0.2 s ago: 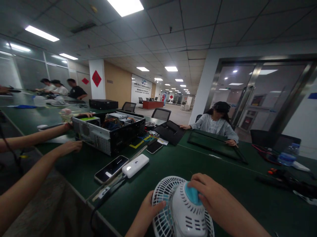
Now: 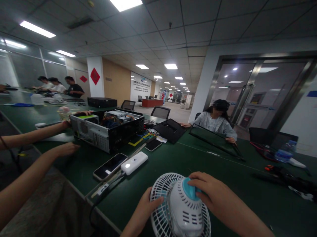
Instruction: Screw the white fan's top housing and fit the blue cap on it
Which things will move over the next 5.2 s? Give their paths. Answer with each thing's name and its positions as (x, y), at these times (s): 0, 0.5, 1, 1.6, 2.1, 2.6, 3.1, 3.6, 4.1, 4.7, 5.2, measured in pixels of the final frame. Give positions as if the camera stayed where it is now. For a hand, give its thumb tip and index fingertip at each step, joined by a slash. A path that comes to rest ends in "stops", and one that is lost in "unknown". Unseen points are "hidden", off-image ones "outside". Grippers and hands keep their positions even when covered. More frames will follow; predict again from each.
right hand: (200, 192)/(185, 187) (192, 182)/(187, 176) (200, 194)/(187, 192) (193, 176)/(188, 177) (200, 191)/(187, 189) (190, 183)/(187, 181) (198, 195)/(188, 189) (191, 177)/(187, 175) (200, 191)/(186, 188) (190, 183)/(186, 179) (200, 193)/(187, 192)

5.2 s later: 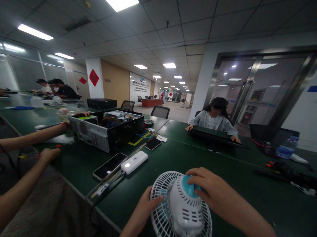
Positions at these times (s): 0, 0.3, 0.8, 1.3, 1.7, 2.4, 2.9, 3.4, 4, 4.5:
right hand: (199, 190)/(186, 189) (189, 180)/(186, 178) (200, 186)/(186, 185) (190, 176)/(185, 174) (196, 186)/(189, 185) (200, 187)/(187, 187) (191, 182)/(188, 182) (191, 180)/(190, 177) (190, 178)/(188, 178) (201, 186)/(187, 185)

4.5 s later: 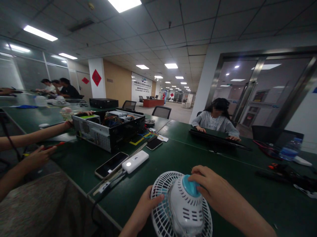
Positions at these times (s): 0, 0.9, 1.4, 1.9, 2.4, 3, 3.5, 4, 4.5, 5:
right hand: (201, 186)/(188, 185) (192, 178)/(186, 179) (191, 182)/(186, 179) (201, 186)/(187, 185) (200, 187)/(186, 184) (192, 176)/(186, 172) (193, 184)/(191, 186) (199, 185)/(188, 183) (188, 177)/(188, 180) (193, 182)/(185, 182)

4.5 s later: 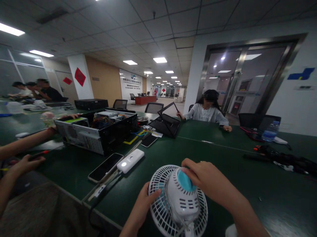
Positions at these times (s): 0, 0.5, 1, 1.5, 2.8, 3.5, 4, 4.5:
small white fan: (180, 197) (180, 197) (179, 196) (179, 196) (179, 198) (222, 205) (275, 187) (283, 169)
round blue cap: (186, 180) (187, 177) (183, 178) (184, 174) (185, 176) (257, 193) (301, 211) outside
left hand: (160, 189)/(159, 183) (161, 189)/(158, 183) (160, 189)/(159, 183) (160, 189)/(158, 183) (161, 189)/(158, 184) (203, 193)/(194, 187) (269, 179)/(260, 169) (268, 172)/(266, 164)
right hand: (182, 169)/(182, 172) (187, 173)/(180, 174) (184, 177)/(178, 178) (186, 171)/(180, 171) (187, 175)/(182, 176) (260, 192)/(248, 185) (302, 204)/(301, 200) outside

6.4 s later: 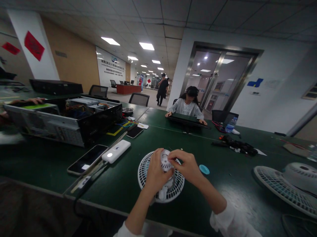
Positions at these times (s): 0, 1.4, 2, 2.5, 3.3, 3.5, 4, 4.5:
small screwdriver with translucent handle: hidden (179, 148) (178, 142) (171, 149) stops
right hand: (171, 160)/(169, 161) (181, 146)/(182, 144) (187, 133)/(185, 126) (176, 139)/(172, 135) (176, 139)/(170, 135) (176, 139)/(171, 135) (176, 140)/(170, 136) (176, 144)/(167, 138)

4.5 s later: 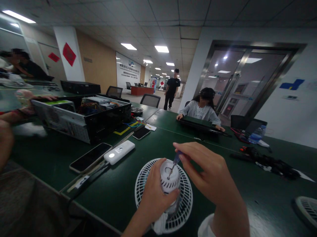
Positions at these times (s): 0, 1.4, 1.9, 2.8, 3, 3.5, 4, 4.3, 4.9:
right hand: (183, 156)/(171, 147) (177, 153)/(168, 142) (176, 153)/(169, 145) (170, 153)/(167, 146) (175, 155)/(166, 143) (171, 153)/(166, 143) (171, 155)/(167, 145) (174, 153)/(169, 149) (174, 156)/(167, 144)

